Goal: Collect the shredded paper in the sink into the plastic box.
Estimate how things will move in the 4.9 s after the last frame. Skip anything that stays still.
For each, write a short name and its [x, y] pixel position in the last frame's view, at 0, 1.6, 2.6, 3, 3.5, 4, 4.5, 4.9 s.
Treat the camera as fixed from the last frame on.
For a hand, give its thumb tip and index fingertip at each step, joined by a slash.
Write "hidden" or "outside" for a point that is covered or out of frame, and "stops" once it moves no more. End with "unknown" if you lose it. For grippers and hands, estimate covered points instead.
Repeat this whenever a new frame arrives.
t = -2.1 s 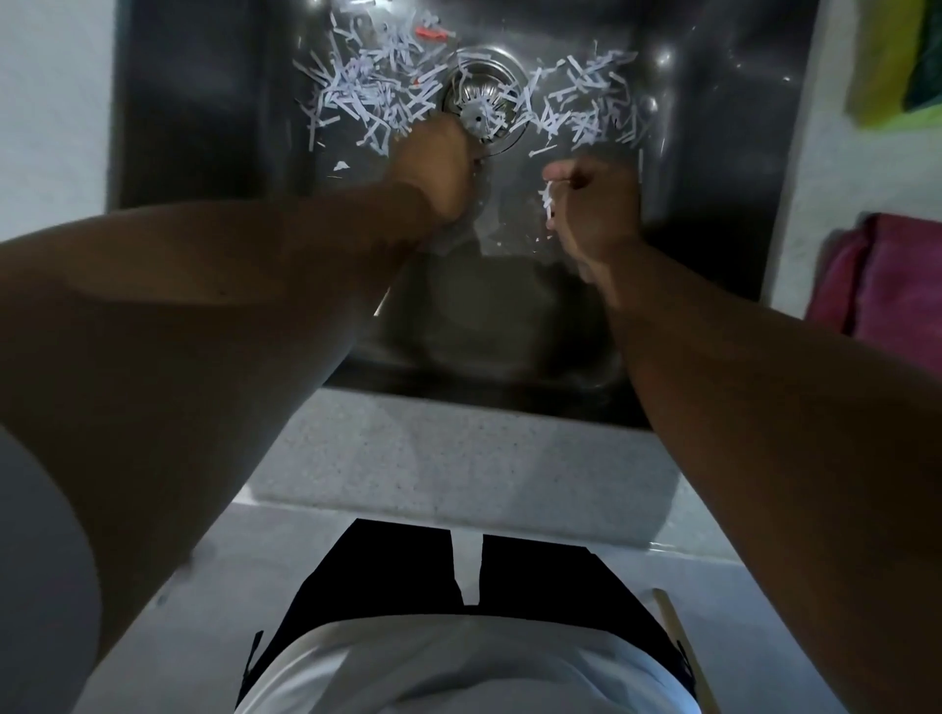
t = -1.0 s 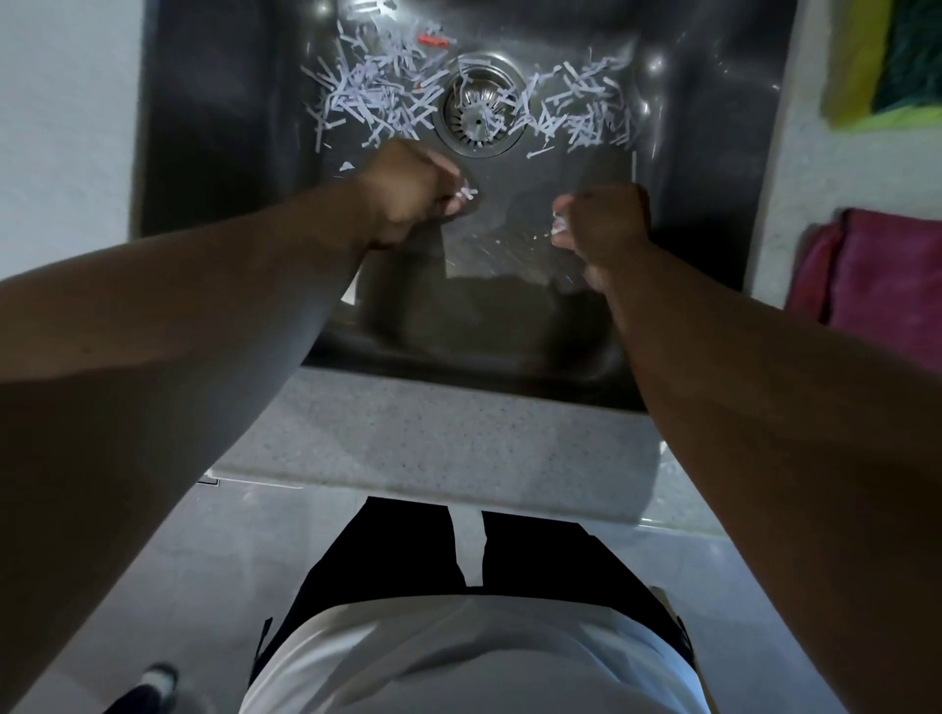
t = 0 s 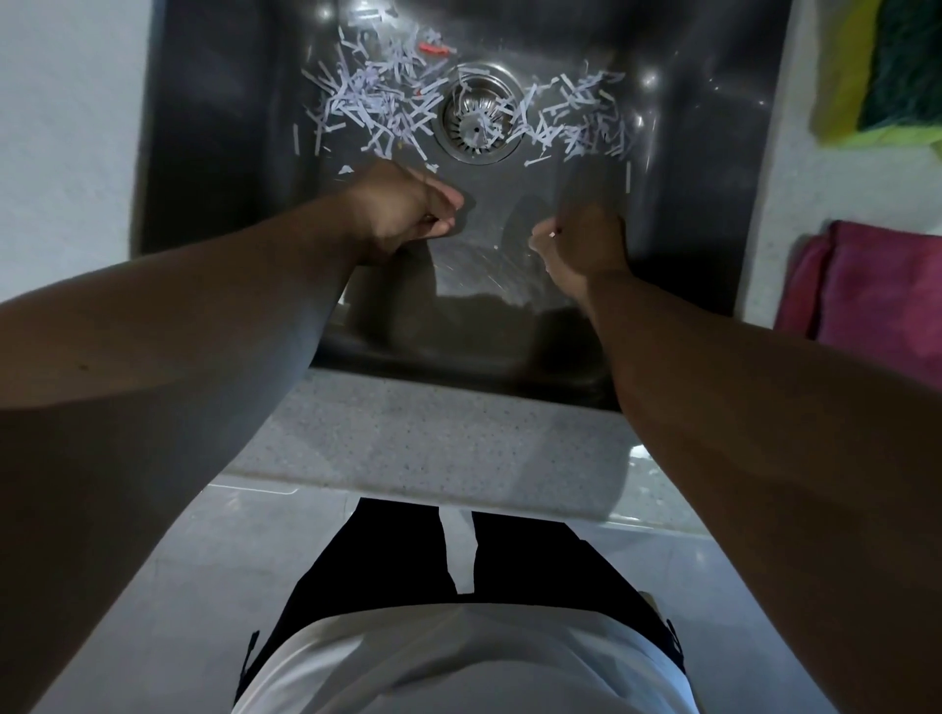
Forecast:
small bunch of white paper shreds: [553, 233] [494, 201] [506, 153] [517, 200] [533, 205] [450, 233] [71, 477] [135, 534]
small pinch of white paper shreds: hidden [390, 186] hidden hidden hidden [324, 228] [5, 489] [132, 538]
left hand: [451, 215]/[459, 205] [399, 176]/[409, 163] [388, 170]/[400, 160] [425, 154]/[437, 150] [414, 182]/[415, 197] [320, 218]/[336, 233] outside [115, 564]/[133, 534]
right hand: [545, 231]/[546, 242] [513, 189]/[501, 191] [503, 136]/[510, 135] [513, 195]/[516, 194] [533, 187]/[529, 186] [476, 166]/[453, 206] [76, 431]/[30, 458] [162, 515]/[108, 532]

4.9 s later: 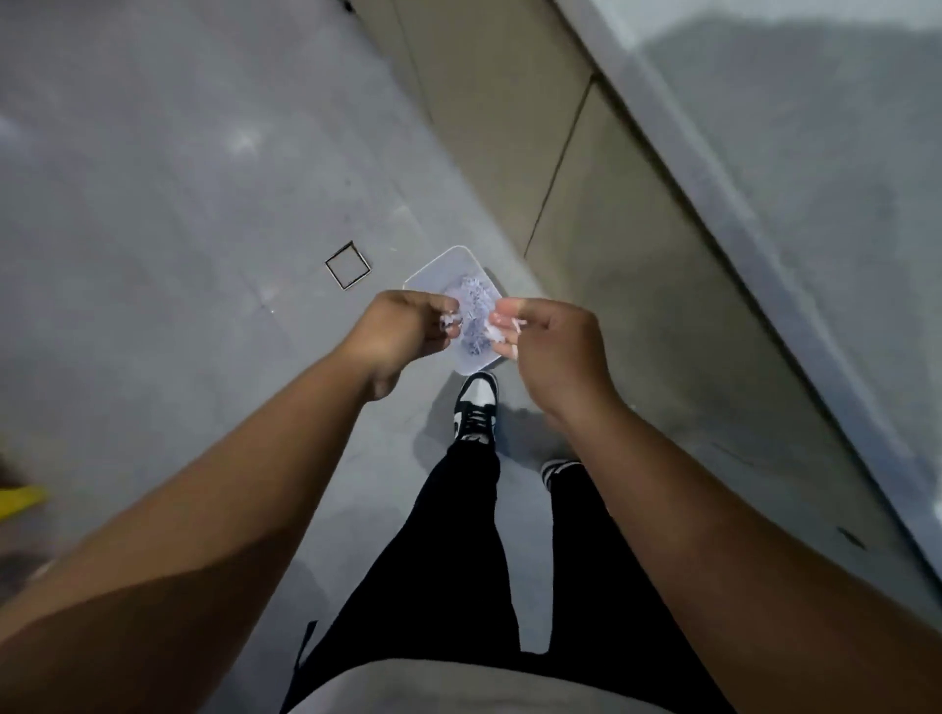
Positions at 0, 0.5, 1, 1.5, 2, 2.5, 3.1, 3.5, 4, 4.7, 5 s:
left hand: [419, 326]/[455, 317] [453, 319]/[452, 314] [457, 317]/[461, 312] [445, 305]/[457, 309] [456, 299]/[461, 308] [460, 318]/[455, 299] [426, 284]/[452, 296] [421, 279]/[468, 304] [433, 284]/[464, 312] [462, 320]/[468, 321] [465, 337]/[473, 336]
right hand: [522, 334]/[493, 310] [480, 315]/[487, 323] [477, 317]/[477, 317] [479, 313]/[470, 310] [497, 296]/[465, 300] [515, 296]/[485, 305] [466, 314]/[467, 318] [451, 307]/[449, 315] [465, 309]/[465, 318] [476, 298]/[462, 314] [500, 285]/[472, 300]

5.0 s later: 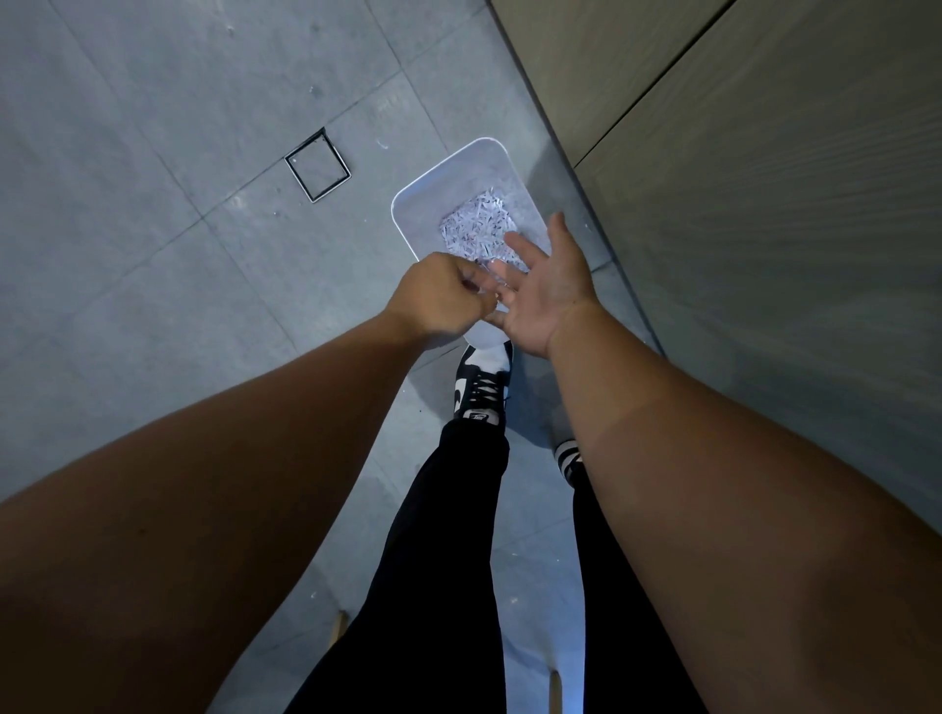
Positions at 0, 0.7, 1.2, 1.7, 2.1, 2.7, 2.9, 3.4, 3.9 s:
left hand: [487, 298]/[499, 295] [458, 260]/[450, 230] [490, 267]/[489, 269] [498, 250]/[495, 249] [492, 229]/[475, 246] [458, 244]/[475, 228] [471, 244]/[475, 251] [687, 281]/[770, 282] unknown
right hand: [551, 212]/[500, 235] [591, 224]/[527, 239] [608, 230]/[536, 241] [587, 224]/[524, 240] [586, 228]/[531, 245] [597, 240]/[538, 256] [608, 242]/[547, 258] outside unknown

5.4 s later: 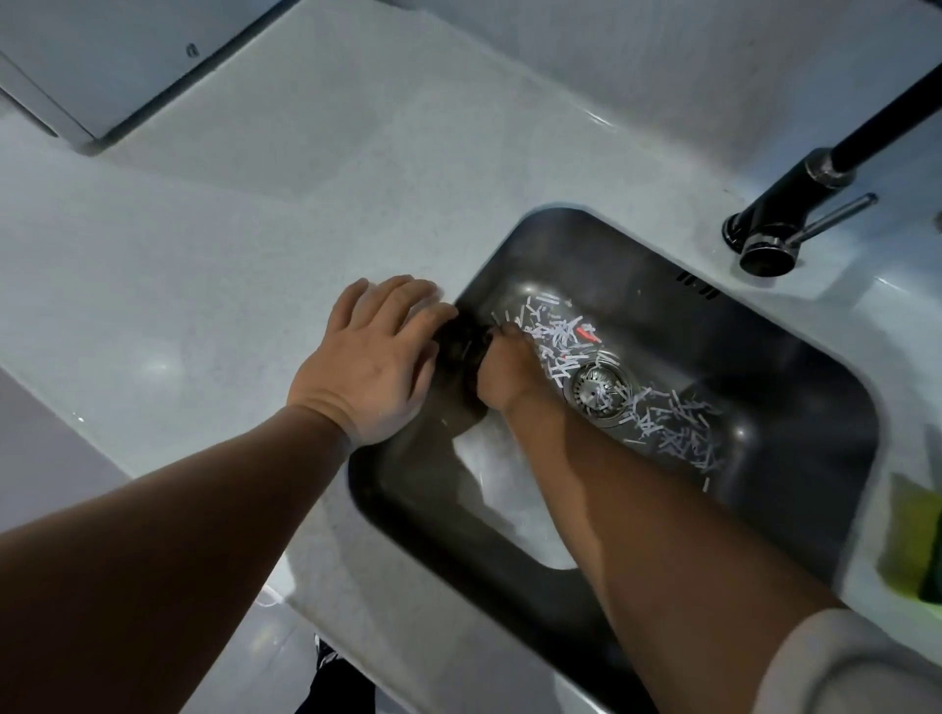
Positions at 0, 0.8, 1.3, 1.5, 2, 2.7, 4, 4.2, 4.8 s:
clump of white paper shreds: hidden [503, 397] [510, 410] [513, 415] [520, 427] [577, 454] [577, 440] [506, 445] [109, 604]
tuft of white paper shreds: hidden hidden hidden hidden hidden [540, 358] [532, 411] [450, 438] [122, 585]
left hand: [431, 349]/[440, 306] [435, 351]/[439, 311] [432, 349]/[437, 310] [432, 349]/[439, 311] [438, 353]/[441, 314] [532, 417]/[549, 389] [506, 402]/[518, 402] [420, 433]/[428, 434] [101, 605]/[103, 593]
right hand: [491, 364]/[491, 337] [503, 383]/[493, 379] [453, 411]/[455, 373] [483, 433]/[461, 409] [534, 430]/[524, 425] [576, 460]/[580, 453] [579, 448]/[575, 437] [523, 456]/[510, 436] [151, 594]/[93, 604]

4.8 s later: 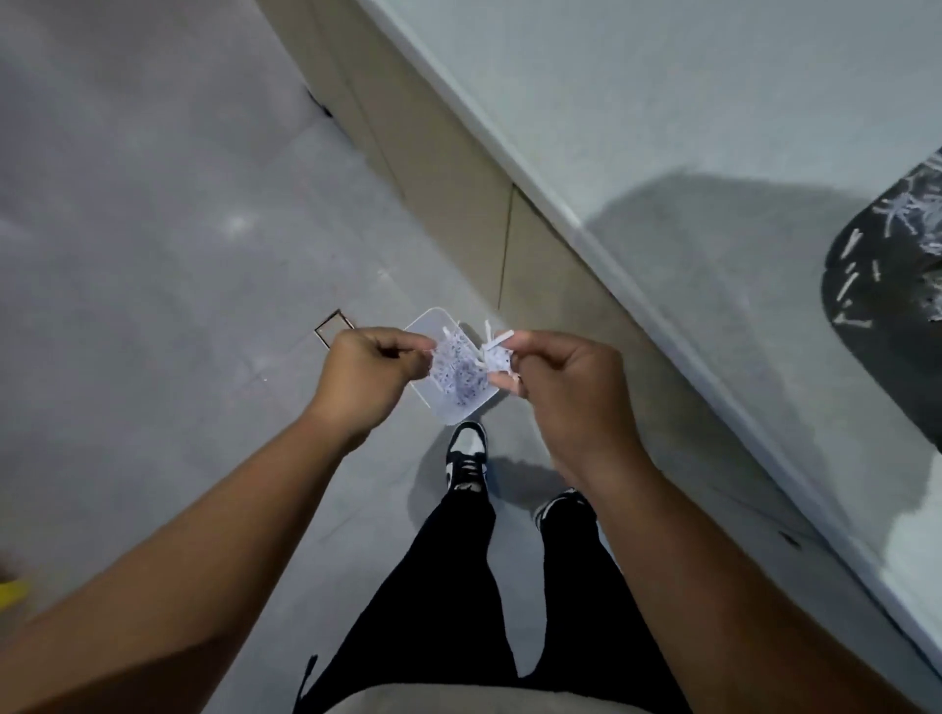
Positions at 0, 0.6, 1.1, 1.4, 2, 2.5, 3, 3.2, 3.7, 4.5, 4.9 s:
clump of white paper shreds: [496, 355] [448, 379] hidden hidden hidden hidden hidden hidden hidden hidden hidden
tuft of white paper shreds: [446, 350] [426, 369] hidden hidden hidden hidden hidden hidden hidden hidden hidden
left hand: [425, 363]/[433, 352] [415, 381]/[423, 371] [428, 367]/[427, 366] [416, 365]/[428, 357] [450, 372]/[448, 375] [438, 363]/[445, 366] [443, 355]/[450, 359] [451, 361]/[456, 365] [439, 373]/[434, 364] [452, 361]/[454, 361] [451, 359]/[452, 362]
right hand: [523, 359]/[496, 349] [459, 384]/[457, 373] [446, 378]/[449, 378] [447, 374]/[448, 378] [466, 366]/[453, 362] [476, 367]/[466, 362] [481, 364]/[461, 363] [478, 365]/[456, 365] [495, 358]/[473, 359] [500, 357]/[470, 366] [477, 363]/[458, 373]

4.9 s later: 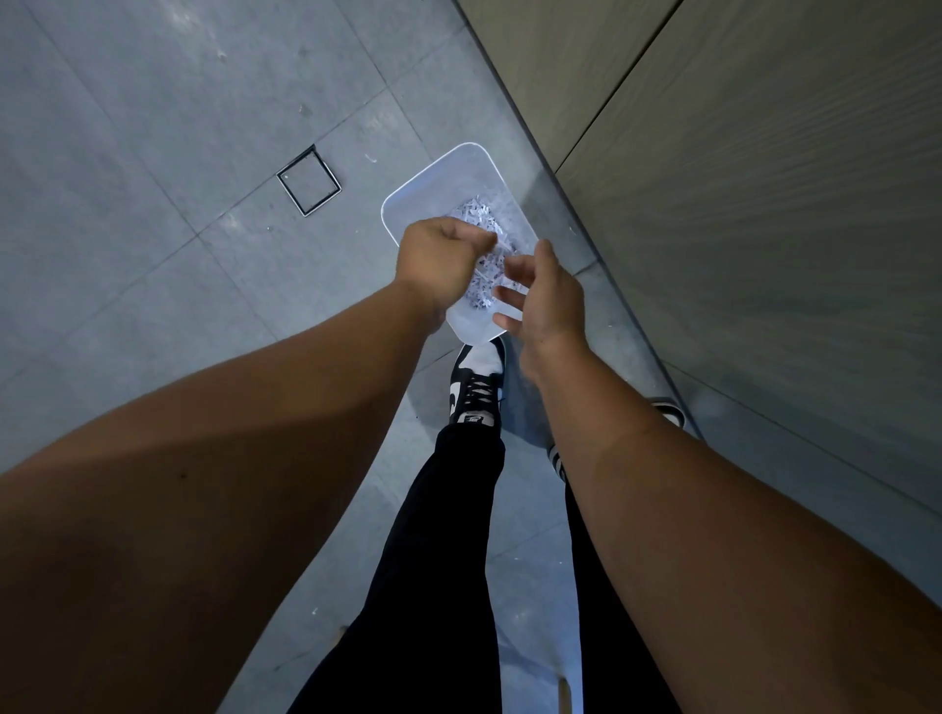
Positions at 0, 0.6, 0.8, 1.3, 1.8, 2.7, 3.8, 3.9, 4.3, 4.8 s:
left hand: [490, 238]/[492, 244] [448, 238]/[458, 242] [463, 236]/[445, 248] [468, 267]/[448, 289] [489, 259]/[488, 261] [501, 275]/[508, 279] [465, 287]/[469, 299] [473, 292]/[484, 298] unknown
right hand: [536, 250]/[501, 265] [479, 270]/[476, 267] [477, 258]/[492, 281] [479, 262]/[500, 285] [490, 237]/[485, 285] [498, 254]/[491, 298] [540, 275]/[525, 286] [554, 277]/[539, 284] outside unknown

